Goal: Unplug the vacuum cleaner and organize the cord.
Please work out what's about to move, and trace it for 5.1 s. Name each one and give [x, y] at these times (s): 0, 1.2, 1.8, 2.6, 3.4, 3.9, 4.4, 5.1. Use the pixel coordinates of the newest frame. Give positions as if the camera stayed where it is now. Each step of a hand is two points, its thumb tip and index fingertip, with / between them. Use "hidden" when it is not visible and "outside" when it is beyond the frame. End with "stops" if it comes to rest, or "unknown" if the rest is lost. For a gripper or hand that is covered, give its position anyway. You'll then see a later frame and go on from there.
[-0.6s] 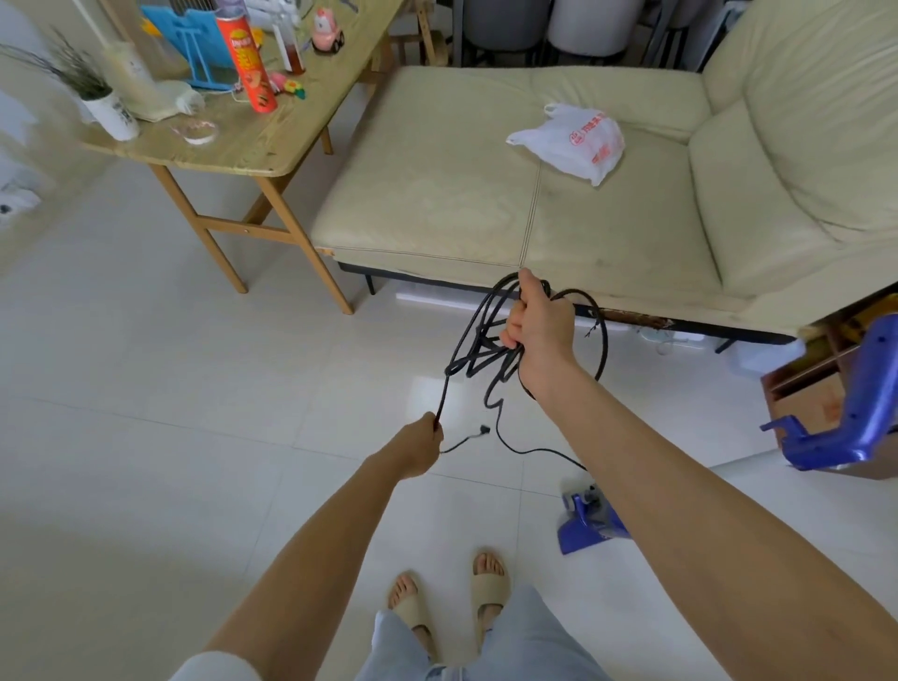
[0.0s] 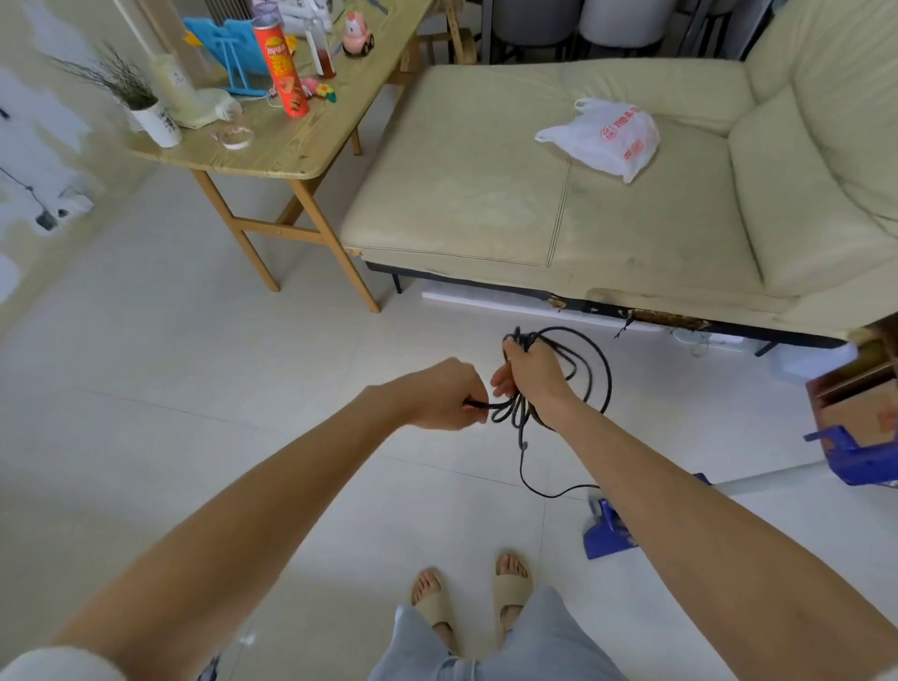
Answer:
black power cord: [544, 376] [499, 323] [511, 409] [489, 475] [660, 363] [725, 320] [736, 301] [759, 338]
blue stick vacuum cleaner: [758, 482] [758, 482] [758, 482] [758, 482] [758, 482] [758, 482] [748, 441] [795, 423]
left hand: [478, 410]/[464, 420] [424, 446]/[429, 462] [457, 427]/[452, 436] [442, 459]/[511, 388] [744, 360]/[716, 364] [792, 366]/[766, 349] [792, 350]/[770, 332] [810, 371]/[789, 368]
right hand: [510, 343]/[494, 377] [500, 267]/[493, 292] [475, 380]/[478, 397] [453, 453]/[479, 454] [728, 368]/[720, 377] [823, 416]/[788, 421] [844, 430]/[812, 432] [774, 363]/[786, 378]

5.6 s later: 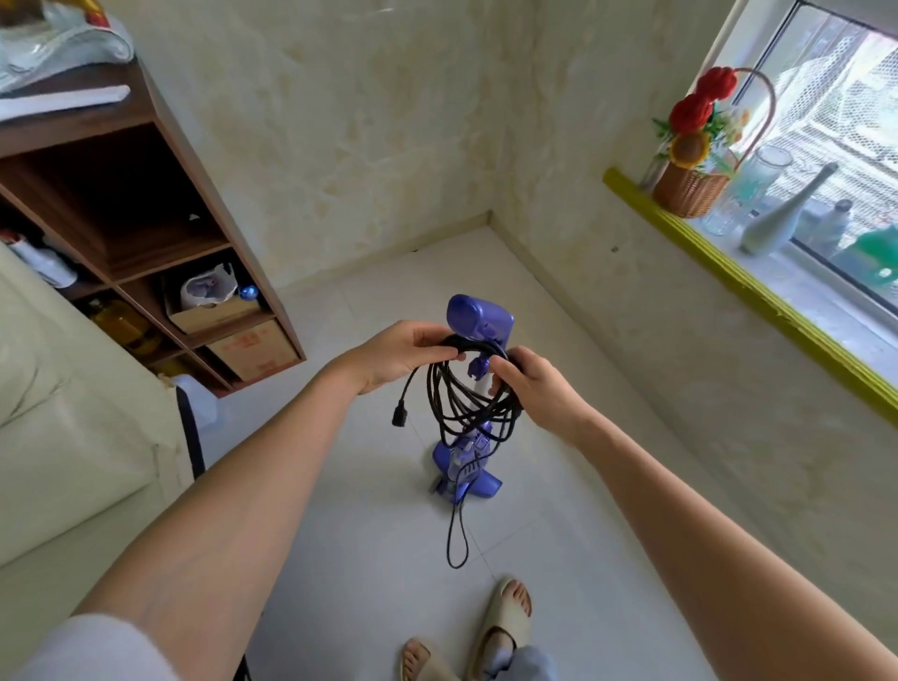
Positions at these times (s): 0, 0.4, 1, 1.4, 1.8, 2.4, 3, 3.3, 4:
black power cord: [470, 396] [468, 395] [464, 393] [498, 393] [521, 375] [727, 333] outside outside outside
blue stick vacuum cleaner: [477, 404] [477, 404] [477, 404] [526, 392] [568, 377] [754, 358] outside outside outside
left hand: [454, 353]/[473, 343] [459, 354]/[473, 340] [464, 399]/[420, 348] [491, 311]/[508, 309] [531, 276]/[547, 286] [839, 237]/[834, 260] outside outside outside
right hand: [492, 354]/[494, 375] [486, 359]/[476, 388] [502, 399]/[511, 379] [507, 354]/[486, 339] [548, 338]/[537, 322] [763, 339]/[787, 345] outside outside outside

